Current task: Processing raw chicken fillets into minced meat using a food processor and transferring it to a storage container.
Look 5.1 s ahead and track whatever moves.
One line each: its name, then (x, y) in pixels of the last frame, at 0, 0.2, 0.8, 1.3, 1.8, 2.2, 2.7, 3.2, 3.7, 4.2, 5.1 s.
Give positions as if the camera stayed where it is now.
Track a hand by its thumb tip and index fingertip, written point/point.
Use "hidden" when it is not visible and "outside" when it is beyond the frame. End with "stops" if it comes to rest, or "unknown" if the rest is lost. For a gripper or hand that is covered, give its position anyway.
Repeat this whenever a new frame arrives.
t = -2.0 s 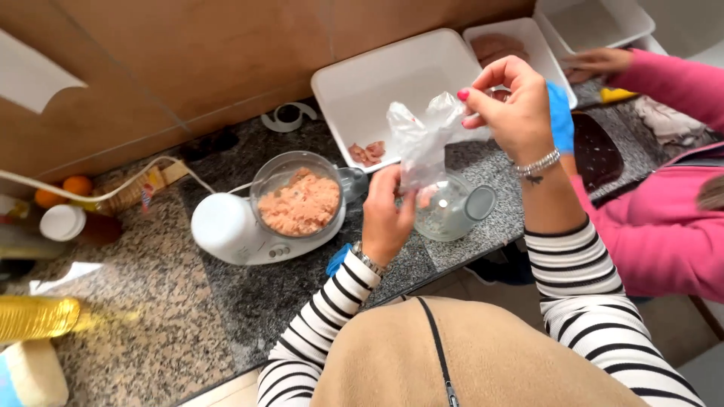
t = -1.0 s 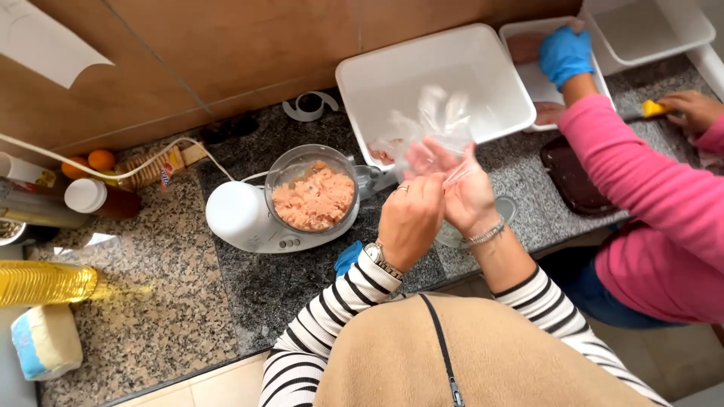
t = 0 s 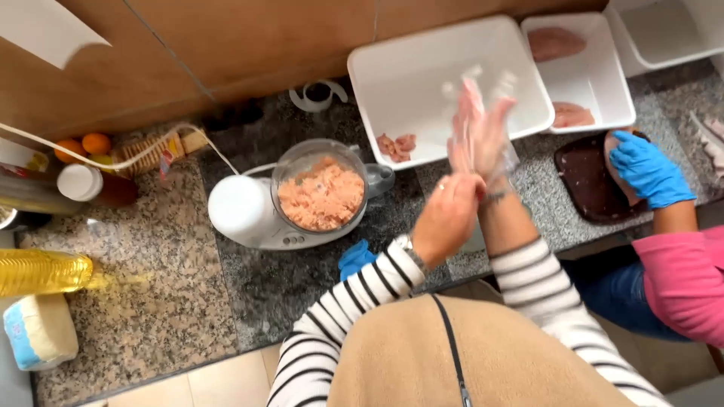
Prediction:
clear food processor lid: (475, 235) (475, 235) (475, 235) (475, 235) (475, 235) (475, 235) (475, 235) (475, 235) (475, 235) (475, 235) (470, 217)
small raw chicken scraps: (396, 147) (396, 147) (397, 158) (331, 140) (318, 177) stops
clear plastic glove: (481, 127) (448, 128) (413, 152) (366, 113) (342, 122) (436, 131) (467, 138) (457, 134) (452, 128) (458, 119) (438, 172)
left hand: (474, 198)/(478, 187) (453, 190)/(449, 178) (436, 186)/(415, 165) (441, 226)/(425, 197) (416, 283)/(422, 258) (353, 89)/(334, 119) (423, 82)/(405, 102) (419, 68)/(401, 102) (386, 74)/(382, 71) (421, 93)/(413, 105) (361, 115)/(336, 92)
right hand: (509, 105)/(468, 94) (411, 135)/(420, 80) (394, 170)/(398, 173) (354, 156)/(333, 150) (315, 150)/(313, 135) (407, 168)/(378, 138) (435, 170)/(413, 132) (423, 166)/(407, 127) (435, 142)/(423, 115) (452, 129)/(444, 111) (472, 233)/(499, 196)

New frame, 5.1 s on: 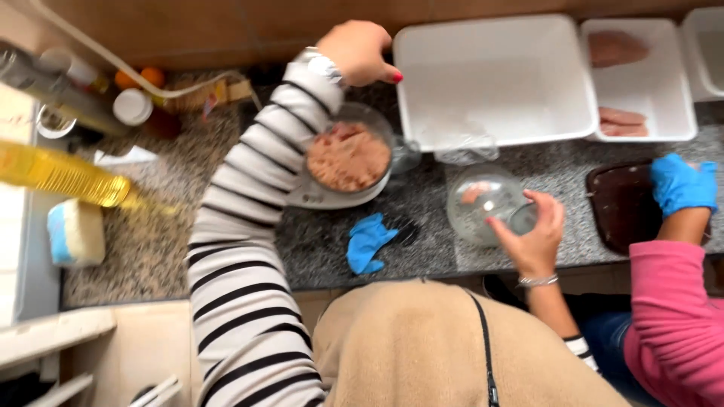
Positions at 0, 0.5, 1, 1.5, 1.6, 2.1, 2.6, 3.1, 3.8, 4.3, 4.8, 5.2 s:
clear food processor lid: (489, 207) (420, 169) (347, 157) (345, 151) (345, 149) (343, 151) (334, 147) (334, 139) (326, 145) stops
left hand: (399, 78)/(379, 51) (301, 188)/(287, 113) (318, 197)/(295, 127) (321, 195)/(291, 137) (321, 194)/(290, 139) (324, 215)/(300, 133) (285, 183)/(277, 130) (309, 231)/(295, 197) (328, 245)/(303, 200) stops
right hand: (487, 225)/(525, 191) (448, 176)/(462, 126) (372, 151)/(358, 116) (371, 148)/(351, 119) (372, 147)/(352, 118) (365, 160)/(329, 108) (342, 139)/(343, 102) (345, 128)/(348, 101) (334, 133)/(335, 100) (333, 139)/(334, 104) stops

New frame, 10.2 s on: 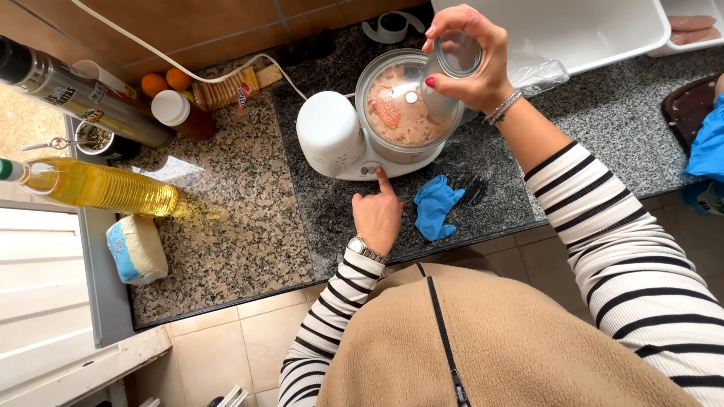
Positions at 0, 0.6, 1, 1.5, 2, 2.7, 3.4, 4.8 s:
left hand: (402, 204)/(374, 168) (403, 203)/(375, 167) (404, 205)/(375, 168) (403, 205)/(375, 168) (402, 203)/(374, 167) (394, 204)/(360, 164) (387, 199)/(357, 166) (362, 154)/(330, 97)
right hand: (431, 74)/(434, 34) (431, 75)/(434, 34) (430, 75)/(433, 35) (432, 75)/(436, 36) (430, 74)/(434, 32) (434, 73)/(439, 32) (431, 78)/(435, 34) (426, 81)/(445, 13)

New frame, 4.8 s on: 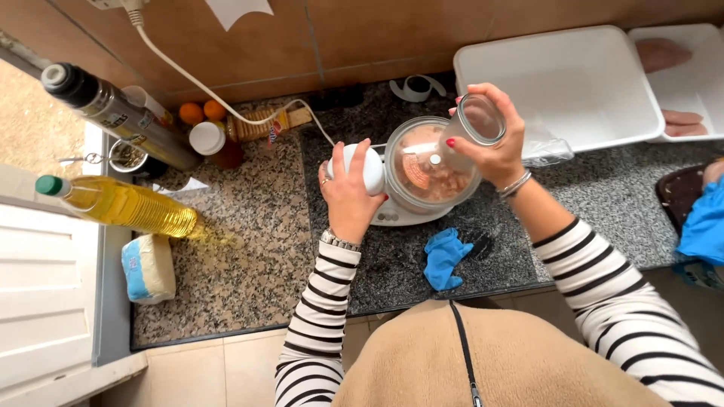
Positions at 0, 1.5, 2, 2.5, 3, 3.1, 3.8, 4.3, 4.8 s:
clear food processor lid: (439, 156) (536, 174) (706, 193) outside outside outside outside hidden hidden
clear plastic glove: (547, 151) (547, 151) (547, 151) (547, 151) (547, 151) (547, 151) (547, 151) (547, 151) (490, 149)
left hand: (387, 194)/(367, 141) (387, 211)/(347, 149) (570, 225)/(581, 201) outside outside outside outside (686, 229)/(681, 217) (575, 276)/(566, 265)
right hand: (455, 137)/(478, 84) (630, 147)/(588, 129) outside outside outside outside outside (680, 170)/(686, 152) (484, 157)/(479, 154)

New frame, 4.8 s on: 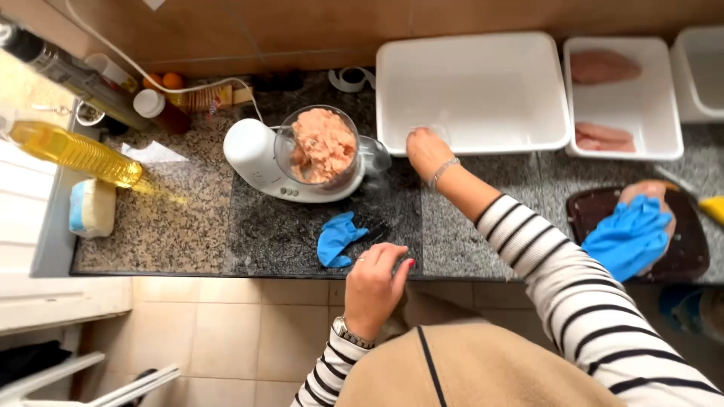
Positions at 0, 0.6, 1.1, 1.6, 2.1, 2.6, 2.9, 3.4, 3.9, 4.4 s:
clear plastic glove: (428, 138) (407, 92) (386, 96) (398, 133) (402, 152) (393, 155) (404, 156) (371, 154) (416, 174) (409, 170)
white power plug with cord: (124, 61) (124, 61) (124, 61) (124, 61) (124, 61) (124, 61) (124, 61) (124, 61) outside (185, 41)
left hand: (408, 259)/(401, 247) (442, 153)/(428, 132) (389, 156)/(383, 135) (372, 187)/(367, 182) (392, 210)/(400, 195) (412, 223)/(416, 210) (414, 228)/(418, 213) (387, 229)/(396, 217) outside (196, 56)/(211, 70)
right hand: (418, 144)/(415, 140) (454, 111)/(436, 92) (411, 128)/(405, 106) (443, 140)/(420, 113) (457, 137)/(420, 122) (444, 116)/(368, 95) (460, 123)/(399, 98) (385, 105)/(359, 82) (453, 135)/(415, 128) (415, 123)/(409, 121)

